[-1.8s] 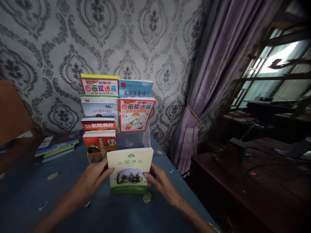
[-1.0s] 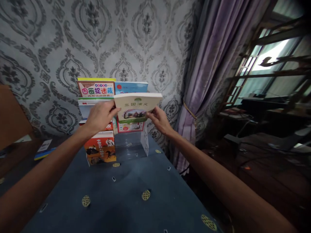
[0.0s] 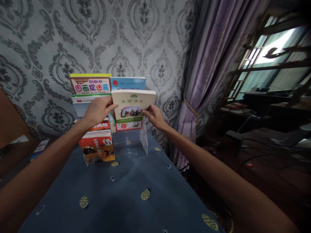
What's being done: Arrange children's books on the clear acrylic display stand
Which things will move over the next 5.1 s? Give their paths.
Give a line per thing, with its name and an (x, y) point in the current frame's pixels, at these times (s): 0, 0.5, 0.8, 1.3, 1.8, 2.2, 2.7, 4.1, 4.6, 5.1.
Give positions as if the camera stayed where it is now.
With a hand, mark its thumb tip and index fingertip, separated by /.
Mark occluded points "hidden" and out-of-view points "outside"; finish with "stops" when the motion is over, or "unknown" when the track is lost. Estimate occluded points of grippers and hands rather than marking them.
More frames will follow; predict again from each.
cream and green Three Kingdoms book: (132, 107) (130, 108) (128, 113) stops
left hand: (115, 105)/(113, 107) (116, 104)/(114, 109) (115, 103)/(113, 109) (105, 94)/(110, 94) (109, 99)/(113, 97) (108, 98)/(114, 97) (105, 98)/(112, 96) (96, 110)/(103, 109) unknown

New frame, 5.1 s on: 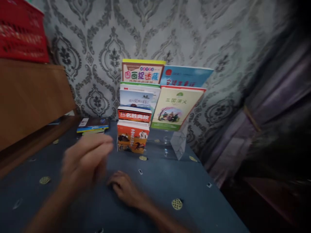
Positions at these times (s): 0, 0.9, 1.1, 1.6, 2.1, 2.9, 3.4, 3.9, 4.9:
dark blue book with gold title: (94, 122) (93, 123) (93, 124) (93, 123) (95, 127) (95, 154) (111, 200) (111, 202) (114, 209)
right hand: (113, 185)/(106, 187) (113, 186)/(105, 189) (113, 186)/(105, 190) (113, 186)/(106, 190) (113, 186)/(106, 188) (118, 172)/(111, 169) (115, 175)/(109, 174) (118, 171)/(113, 168) (121, 211)/(124, 183)

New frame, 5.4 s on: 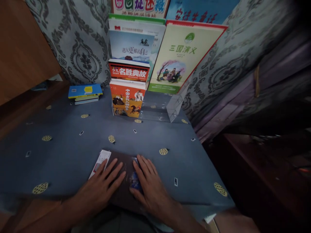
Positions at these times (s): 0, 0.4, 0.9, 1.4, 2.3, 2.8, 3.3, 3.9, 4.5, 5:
dark blue book with gold title: (121, 181) (125, 173) (109, 139) (118, 143) (119, 145) (118, 145) (119, 142) (117, 142) (118, 142) (120, 145)
left hand: (112, 195)/(125, 174) (108, 186)/(123, 175) (98, 140)/(101, 143) (100, 139)/(100, 136) (105, 141)/(107, 134) (124, 143)/(126, 132) (125, 159)/(132, 152) (101, 132)/(101, 127) (105, 124)/(113, 124) (107, 127)/(118, 128)
right hand: (130, 188)/(131, 163) (154, 164)/(141, 161) (126, 142)/(121, 139) (123, 133)/(125, 131) (115, 129)/(115, 122) (121, 122)/(117, 119) (119, 129)/(117, 122) (121, 139)/(123, 127) (124, 134)/(118, 136) (133, 130)/(115, 141)

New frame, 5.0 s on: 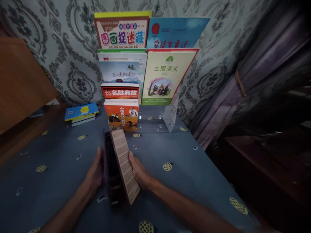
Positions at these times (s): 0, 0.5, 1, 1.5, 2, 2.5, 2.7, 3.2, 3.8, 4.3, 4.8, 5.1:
dark blue book with gold title: (119, 167) (118, 166) (119, 167) (118, 165) (111, 173) (115, 169) (117, 165) (114, 161) (113, 155) (113, 156) (112, 161) (113, 161)
right hand: (130, 150)/(114, 163) (128, 151)/(121, 159) (128, 149)/(117, 153) (121, 163)/(122, 139) (129, 159)/(122, 140) (116, 169)/(123, 138) (126, 155)/(126, 136) (125, 156)/(123, 143) (131, 160)/(124, 149) (141, 150)/(130, 149) (136, 157)/(130, 158) (137, 153)/(132, 158)

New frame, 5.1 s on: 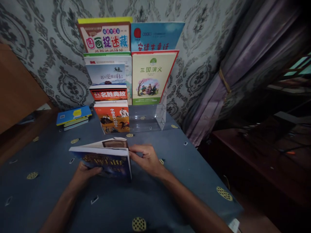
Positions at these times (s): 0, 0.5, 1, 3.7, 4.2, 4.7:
dark blue book with gold title: (104, 161) (102, 156) (102, 154) (155, 86) (154, 92) (150, 97)
left hand: (102, 167)/(100, 160) (104, 158)/(100, 153) (106, 157)/(103, 158) (141, 95)/(140, 84) (141, 99)/(138, 91) (139, 99)/(133, 81)
right hand: (126, 151)/(122, 156) (123, 161)/(117, 156) (121, 154)/(121, 157) unknown

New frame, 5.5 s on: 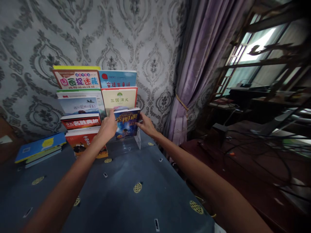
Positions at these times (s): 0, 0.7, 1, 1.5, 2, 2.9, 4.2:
bright blue and yellow book: (42, 146) (42, 146) (42, 146) (42, 146) (38, 146) (39, 149) (59, 230)
left hand: (115, 122)/(114, 110) (111, 119)/(115, 110) (111, 119)/(114, 111) (96, 132)/(100, 127) (55, 151)/(49, 145) (55, 154)/(56, 147) outside
right hand: (136, 123)/(134, 115) (134, 121)/(135, 117) (134, 121)/(135, 116) (134, 123)/(135, 116) (124, 156)/(123, 154) (103, 180)/(99, 187) (54, 232)/(44, 230)

